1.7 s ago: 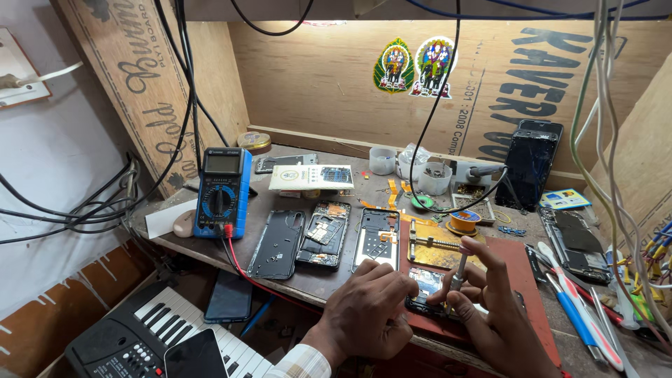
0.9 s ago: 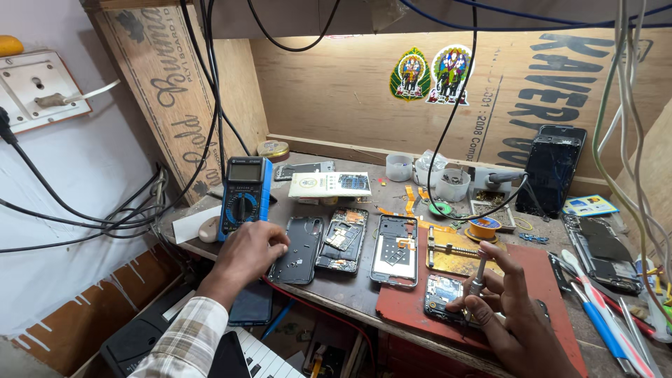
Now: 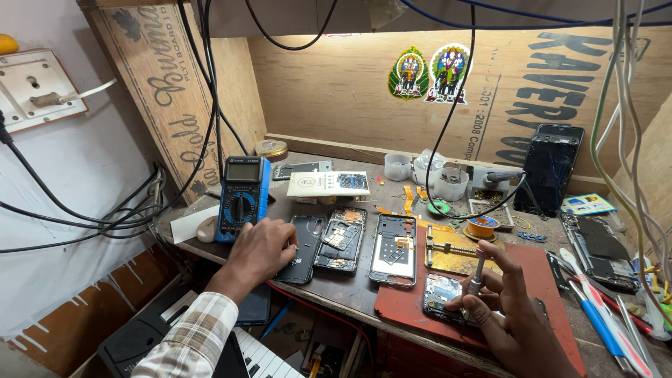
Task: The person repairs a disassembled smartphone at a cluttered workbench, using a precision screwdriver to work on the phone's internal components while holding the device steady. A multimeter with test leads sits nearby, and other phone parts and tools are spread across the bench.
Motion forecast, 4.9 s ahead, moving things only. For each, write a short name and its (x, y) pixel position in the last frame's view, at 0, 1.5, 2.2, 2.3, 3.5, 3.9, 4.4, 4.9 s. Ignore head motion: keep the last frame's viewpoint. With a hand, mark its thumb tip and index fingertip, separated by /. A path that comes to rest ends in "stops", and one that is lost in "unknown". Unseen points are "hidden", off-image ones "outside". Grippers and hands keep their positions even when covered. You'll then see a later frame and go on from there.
silver precision screwdriver: (477, 278) (478, 278) (476, 278) (476, 279) (476, 255) (469, 257) (465, 258) (463, 260)
left hand: (293, 248)/(289, 249) (430, 287)/(434, 293) (435, 290)/(429, 299) (431, 290)/(426, 300) (420, 314)/(429, 299) stops
right hand: (466, 296)/(479, 243) (469, 303)/(481, 244) (468, 304)/(479, 243) (468, 304)/(479, 243) (465, 264)/(499, 222) (457, 267)/(488, 226) stops

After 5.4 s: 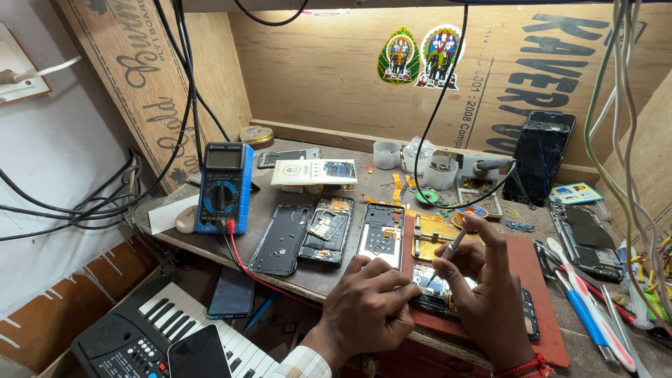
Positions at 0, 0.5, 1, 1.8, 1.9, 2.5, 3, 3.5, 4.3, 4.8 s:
right hand: (439, 262)/(470, 219) (436, 267)/(453, 220) (431, 273)/(449, 223) (437, 271)/(447, 220) (433, 272)/(446, 222) (433, 272)/(445, 222) (428, 275)/(448, 223) (433, 272)/(448, 222) (431, 272)/(451, 217) (432, 271)/(450, 216)

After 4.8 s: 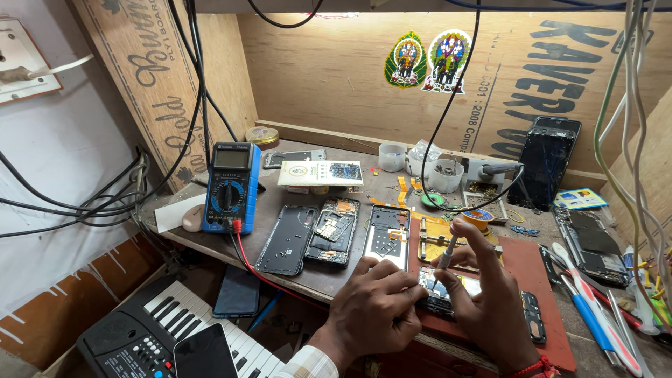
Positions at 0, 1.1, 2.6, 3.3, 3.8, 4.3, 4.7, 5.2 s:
silver precision screwdriver: (446, 257) (451, 257) (467, 256) stops
left hand: (410, 309)/(421, 293) (408, 308)/(421, 293) (259, 268)/(256, 264) (263, 264)/(258, 269) (264, 264)/(260, 271) (269, 265)/(262, 271) (269, 259)/(262, 269) (262, 260)/(258, 261)
right hand: (440, 275)/(460, 221) (447, 270)/(470, 224) (456, 267)/(492, 219) stops

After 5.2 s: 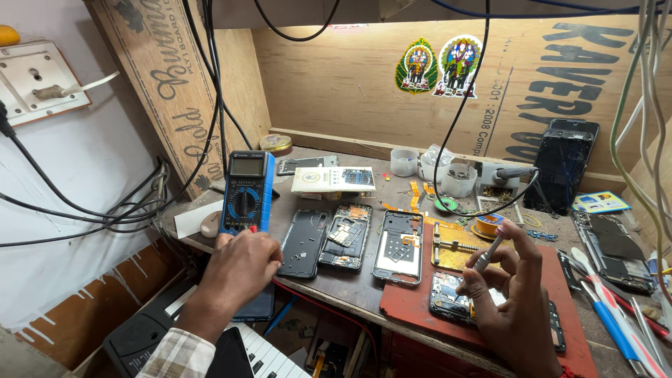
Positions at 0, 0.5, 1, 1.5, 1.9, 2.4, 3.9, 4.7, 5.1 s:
silver precision screwdriver: (484, 260) (485, 260) (487, 259) (487, 259) (486, 260) (487, 259) (485, 261) (459, 272) (452, 275)
left hand: (279, 265)/(274, 266) (287, 262)/(280, 265) (354, 263)/(352, 264) (434, 304)/(431, 304) (424, 303)/(422, 301) (425, 324)/(420, 321) (427, 308)/(430, 305) (418, 315)/(428, 306) (420, 313)/(427, 309)
right hand: (470, 272)/(507, 224) (471, 270)/(508, 223) (471, 271)/(511, 224) (473, 269)/(512, 222) (471, 271)/(511, 224) (472, 270)/(513, 224) (470, 271)/(511, 225) (450, 291)/(478, 234) (443, 296)/(465, 241)

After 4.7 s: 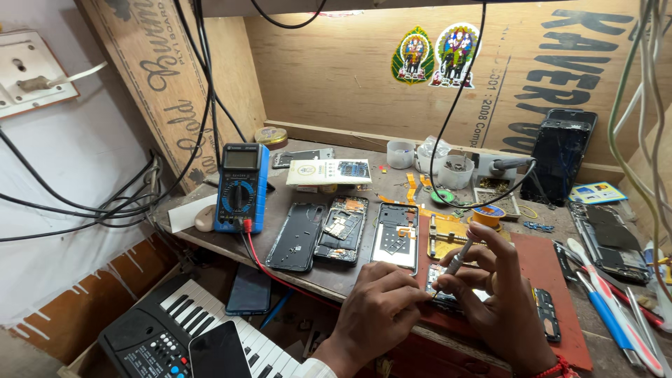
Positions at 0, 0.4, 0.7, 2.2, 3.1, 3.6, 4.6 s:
right hand: (447, 283)/(475, 225) (440, 288)/(461, 233) stops

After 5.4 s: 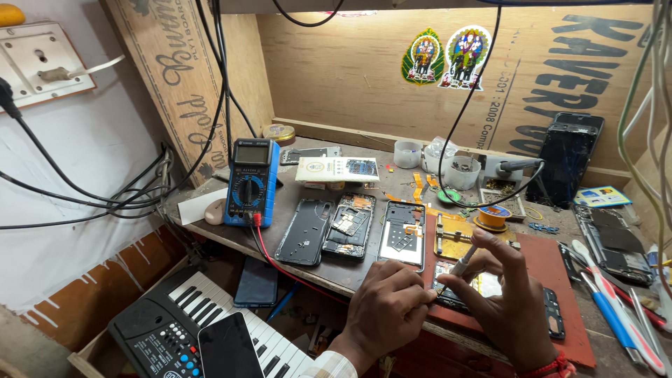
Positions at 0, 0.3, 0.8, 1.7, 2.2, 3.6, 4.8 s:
silver precision screwdriver: (461, 266) (465, 266) (481, 260) (481, 259) (510, 252) (512, 250) (506, 250)
left hand: (426, 300)/(430, 300) (427, 300)/(431, 298) (326, 226)/(326, 224) (292, 253)/(290, 253) (336, 247)/(332, 245) (442, 298)/(446, 294) (444, 307)/(442, 302)
right hand: (445, 282)/(480, 234) (452, 276)/(495, 232) (462, 271)/(513, 224) (459, 273)/(510, 226) (484, 259)/(552, 226) (482, 258)/(552, 224) (479, 258)/(545, 224)

